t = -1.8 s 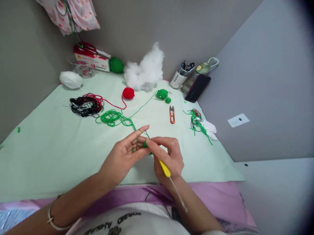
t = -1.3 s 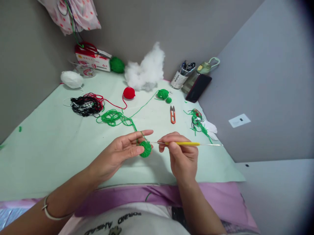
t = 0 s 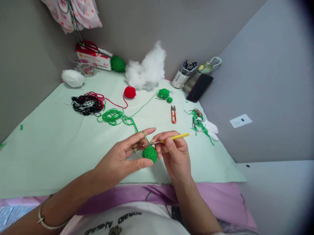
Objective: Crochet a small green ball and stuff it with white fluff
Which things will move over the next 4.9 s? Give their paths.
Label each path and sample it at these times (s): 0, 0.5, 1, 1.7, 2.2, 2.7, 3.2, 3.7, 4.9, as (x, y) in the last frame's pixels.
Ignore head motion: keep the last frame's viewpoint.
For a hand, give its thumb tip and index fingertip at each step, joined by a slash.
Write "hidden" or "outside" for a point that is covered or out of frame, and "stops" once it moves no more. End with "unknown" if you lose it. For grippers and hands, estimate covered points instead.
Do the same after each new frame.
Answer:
yellow-handled crochet hook: (174, 138) (177, 135) (178, 146) (181, 136) (180, 136) (182, 150) (182, 145) (176, 133) (178, 146)
small green crocheted ball: (150, 154) (144, 150) (142, 149) (144, 148) (145, 149) (142, 147) stops
left hand: (154, 159)/(154, 130) (149, 157)/(157, 133) (147, 154)/(155, 137) (147, 151)/(151, 132) (148, 153)/(153, 132) (144, 150)/(152, 134) stops
right hand: (166, 137)/(159, 141) (168, 135)/(160, 141) (162, 147)/(153, 147) (170, 137)/(164, 139) (171, 136)/(162, 140) (163, 149)/(155, 147) (163, 145)/(155, 145) (168, 134)/(160, 140) (158, 149)/(149, 147)

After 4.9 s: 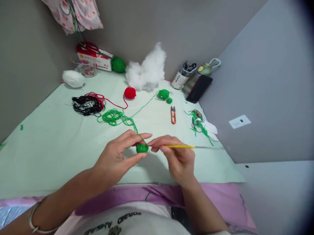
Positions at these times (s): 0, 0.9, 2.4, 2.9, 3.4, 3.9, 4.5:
yellow-handled crochet hook: (179, 146) (177, 172) (177, 144) (173, 137) (176, 135) (181, 155) (178, 168)
left hand: (146, 152)/(152, 136) (149, 144)/(153, 131) (150, 152)/(153, 131) (155, 158)/(154, 133) (154, 159)/(155, 137) (153, 154)/(151, 129) (148, 147)/(153, 133)
right hand: (159, 149)/(150, 148) (157, 153)/(149, 149) (165, 142)/(157, 142) (165, 137)/(156, 141) (169, 138)/(158, 143) (161, 152)/(152, 151) (156, 155)/(150, 151)

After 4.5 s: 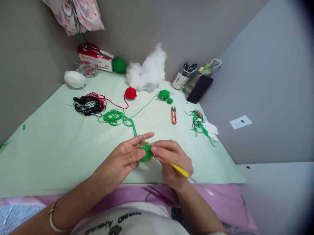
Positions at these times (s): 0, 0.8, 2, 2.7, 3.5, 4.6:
yellow-handled crochet hook: (179, 168) (167, 172) (178, 140) (174, 139) (179, 143) (162, 180)
small green crocheted ball: (146, 153) (148, 151) (141, 148) (143, 153) (140, 152) (146, 145)
left hand: (148, 147)/(154, 133) (149, 143)/(153, 132) (153, 154)/(151, 129) (153, 157)/(156, 136) (150, 156)/(154, 137) (146, 141)/(147, 126)
right hand: (157, 155)/(151, 151) (154, 151)/(146, 146) (168, 138)/(160, 142) (166, 140)/(158, 144) (165, 144)/(156, 147) (153, 154)/(142, 153)

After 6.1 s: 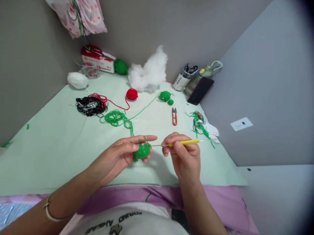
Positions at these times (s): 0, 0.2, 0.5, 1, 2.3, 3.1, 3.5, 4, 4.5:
yellow-handled crochet hook: (184, 142) (185, 141) (179, 153) (172, 140) (174, 139) (173, 181) (176, 176) (185, 169) (174, 147)
left hand: (141, 144)/(155, 138) (145, 147)/(156, 139) (154, 158)/(157, 135) (152, 155)/(150, 128) (148, 155)/(151, 134) (141, 144)/(146, 128) (150, 150)/(145, 126) (149, 152)/(153, 132) (145, 154)/(150, 128)
right hand: (174, 142)/(167, 143) (174, 141)/(167, 143) (158, 149)/(151, 149) (163, 138)/(157, 141) (165, 141)/(156, 143) (155, 156)/(146, 153) (154, 155)/(147, 149) (162, 156)/(156, 150) (164, 145)/(156, 145)

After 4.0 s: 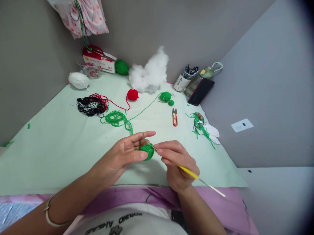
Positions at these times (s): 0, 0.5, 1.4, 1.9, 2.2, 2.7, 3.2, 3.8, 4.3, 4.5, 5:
yellow-handled crochet hook: (187, 171) (176, 148) (177, 143) (175, 152) (177, 160) (179, 150) (179, 139) (171, 181) (185, 164) (189, 156) (172, 174)
left hand: (151, 153)/(155, 133) (147, 155)/(151, 129) (146, 151)/(150, 127) (146, 150)/(148, 125) (146, 142)/(153, 130) (151, 153)/(156, 134) (152, 158)/(153, 139) (153, 149)/(151, 133) (153, 149)/(155, 134) (151, 150)/(153, 134) (151, 154)/(152, 131)
right hand: (164, 157)/(158, 152) (165, 147)/(158, 146) (163, 143)/(157, 143) (155, 147)/(146, 145) (159, 148)/(152, 144) (163, 146)/(156, 145) (168, 141)/(160, 145) (153, 158)/(143, 154) (164, 154)/(159, 150) (170, 150)/(163, 149) (156, 154)/(148, 150)

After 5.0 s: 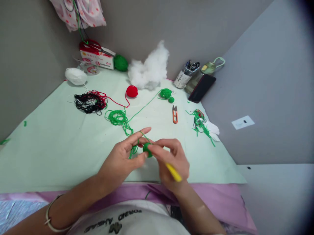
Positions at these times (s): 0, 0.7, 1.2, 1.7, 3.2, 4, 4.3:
yellow-handled crochet hook: (173, 172) (182, 141) (182, 148) (183, 140) (174, 184) (183, 186) (188, 178)
small green crocheted ball: (148, 149) (140, 152) (148, 150) (146, 149) (148, 151) stops
left hand: (151, 152)/(151, 128) (142, 141)/(157, 138) (154, 155)/(156, 134) (150, 154)/(154, 134) (153, 147)/(156, 134) (156, 156)/(153, 130) (154, 156)/(149, 129)
right hand: (156, 152)/(147, 147) (173, 141)/(166, 142) (165, 146)/(158, 145) (174, 140)/(165, 143) (156, 158)/(149, 153) (162, 161)/(159, 155) (165, 159)/(159, 155)

